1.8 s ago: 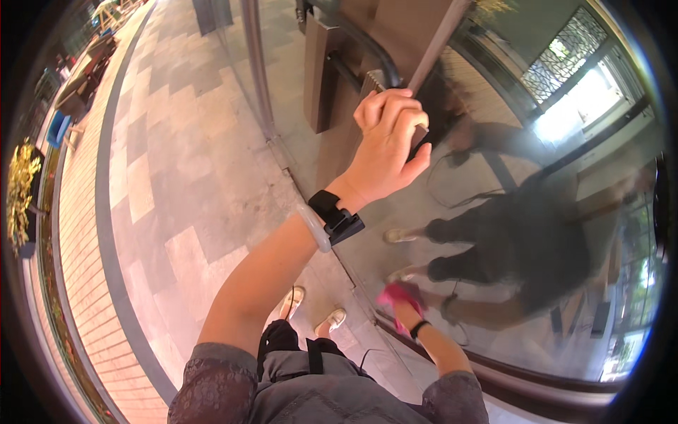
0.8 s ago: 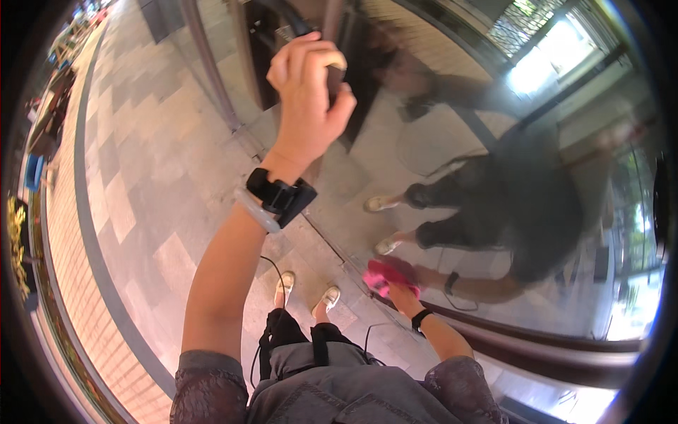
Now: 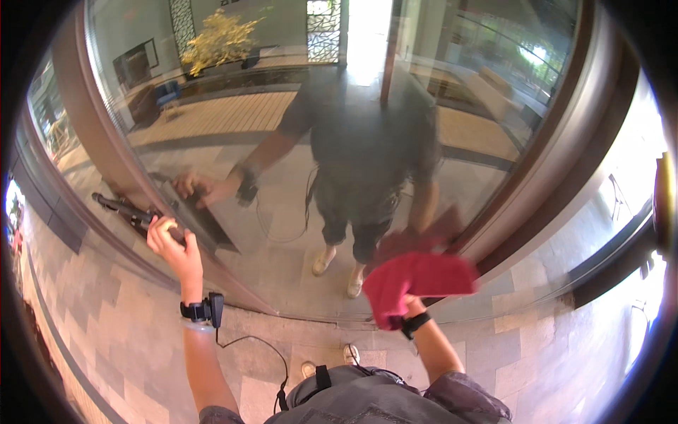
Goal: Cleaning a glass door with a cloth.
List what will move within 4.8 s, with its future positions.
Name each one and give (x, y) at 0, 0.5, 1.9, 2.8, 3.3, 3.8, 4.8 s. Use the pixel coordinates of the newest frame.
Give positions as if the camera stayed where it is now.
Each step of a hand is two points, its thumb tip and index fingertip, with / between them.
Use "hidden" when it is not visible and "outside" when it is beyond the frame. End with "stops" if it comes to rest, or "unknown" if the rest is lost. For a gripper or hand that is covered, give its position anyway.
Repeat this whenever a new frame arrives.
pink-red cloth: (413, 280) (523, 191) (276, 152) (189, 214) (296, 282) (215, 323) (218, 260)
left hand: (184, 231)/(173, 223) (184, 231)/(173, 222) (196, 234)/(181, 221) (195, 240)/(180, 223) (241, 334)/(240, 326) (233, 329)/(221, 316) (239, 262)/(234, 251)
right hand: (395, 279)/(384, 275) (509, 196)/(507, 171) (265, 187)/(258, 163) (198, 218)/(190, 205) (291, 292)/(288, 290) (245, 357)/(224, 356) (347, 319)/(341, 315)

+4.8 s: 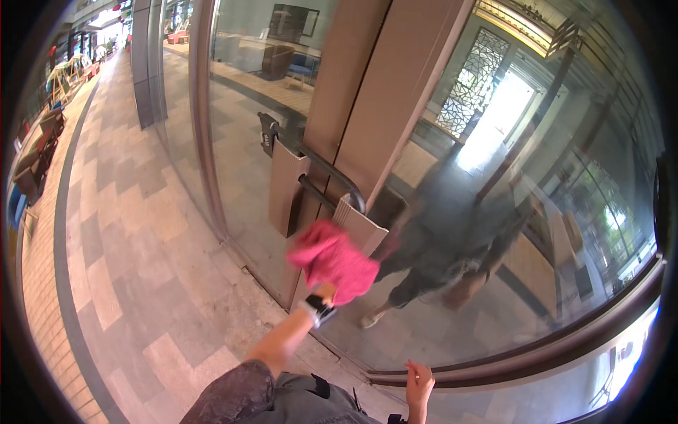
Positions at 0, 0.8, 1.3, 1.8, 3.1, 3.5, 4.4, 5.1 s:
pink-red cloth: (333, 261) (325, 205) (413, 54) (414, 52) (348, 37) outside (285, 191) (280, 196)
left hand: (353, 276)/(354, 264) (345, 242)/(350, 228) (430, 76)/(416, 71) (437, 82)/(438, 47) (357, 48)/(356, 38) outside (296, 204)/(297, 194) (303, 219)/(303, 207)
right hand: (412, 368)/(410, 363) (375, 248)/(389, 224) (368, 239)/(385, 226) (367, 240)/(385, 229) (361, 230)/(362, 231) (367, 230)/(369, 222) (372, 233)/(373, 223) (377, 234)/(375, 224)

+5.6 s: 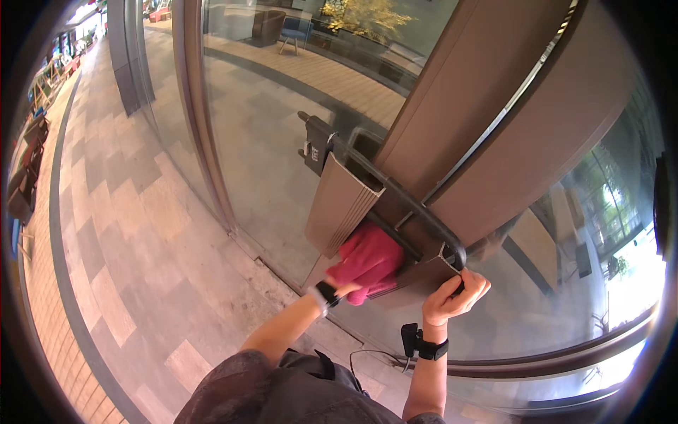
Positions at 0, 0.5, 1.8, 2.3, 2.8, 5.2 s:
pink-red cloth: (369, 261) (346, 285) (354, 310) (339, 302) (329, 273) (252, 97)
left hand: (374, 271)/(374, 262) (356, 297)/(355, 287) (352, 281)/(366, 290) (330, 277)/(342, 283) (326, 270)/(326, 256) (274, 78)/(254, 78)
right hand: (460, 276)/(462, 268) (462, 275)/(465, 268) (462, 275)/(464, 267) (458, 273)/(462, 265) (466, 279)/(469, 271) (474, 261)/(475, 266)

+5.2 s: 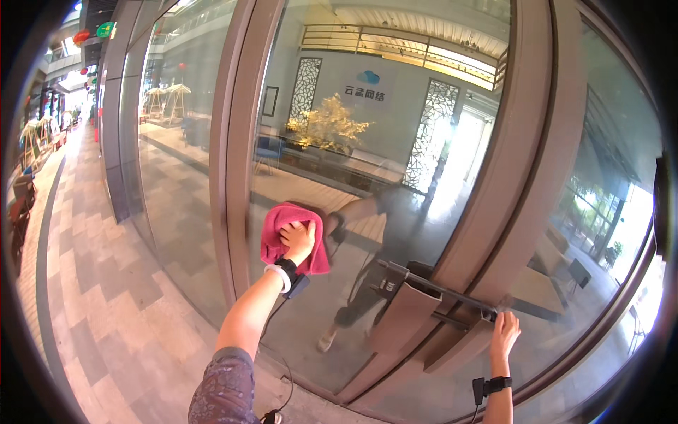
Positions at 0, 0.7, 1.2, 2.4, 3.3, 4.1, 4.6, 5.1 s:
pink-red cloth: (293, 237) (341, 139) (398, 224) (413, 163) (401, 116) (299, 191) (349, 92) (341, 86)
left hand: (314, 221)/(290, 218) (389, 174)/(379, 154) (412, 240)/(423, 228) (222, 198)/(225, 183) (221, 198)/(224, 184) (228, 191)/(213, 180) (222, 201)/(223, 186) (224, 200)/(225, 186)
right hand: (499, 316)/(500, 319) (511, 320)/(508, 323) (411, 243)/(420, 229) (420, 159)/(425, 136) (410, 125)/(411, 103) (300, 203)/(292, 193) (328, 118)/(325, 94) (345, 87)/(343, 62)

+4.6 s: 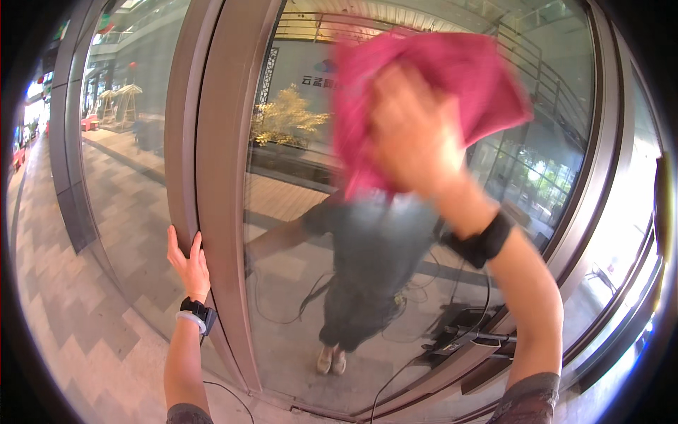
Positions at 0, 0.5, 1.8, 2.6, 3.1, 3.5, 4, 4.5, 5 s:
pink-red cloth: (418, 101) (420, 92) (292, 293) (373, 246) (521, 262) (508, 275) (498, 283) (486, 294) (482, 237)
left hand: (198, 251)/(196, 232) (200, 248)/(199, 230) (215, 243)/(196, 223) (199, 247)/(199, 228) stops
right hand: (376, 136)/(376, 97) (426, 94)/(430, 53) (292, 308)/(284, 292) (347, 278)/(340, 252) (506, 264)/(530, 242) (501, 270)/(522, 254) (497, 277)/(519, 258) (478, 292)/(501, 274) (446, 233)/(472, 211)

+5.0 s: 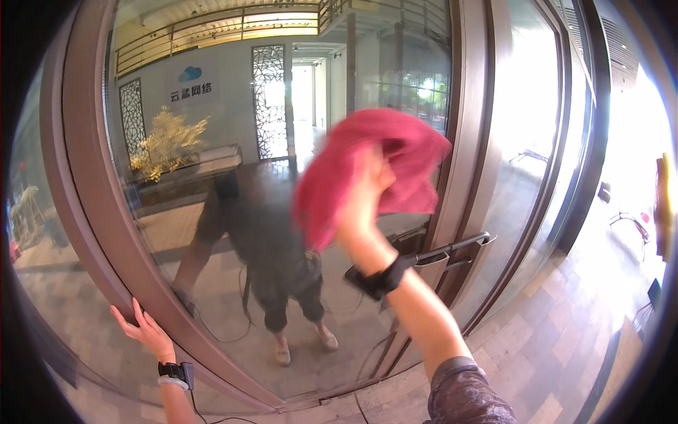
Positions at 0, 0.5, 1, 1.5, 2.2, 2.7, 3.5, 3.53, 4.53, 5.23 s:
pink-red cloth: (369, 170) (333, 228) (326, 285) (374, 305) (272, 370) (237, 313) (275, 364) (270, 364) hidden hidden
right hand: (331, 182)/(347, 151) (331, 230)/(359, 206) (298, 301)/(307, 292) (362, 293)/(383, 283) (277, 378)/(273, 373) (234, 335)/(225, 329) (284, 357)/(272, 362) (281, 357)/(268, 362) unknown

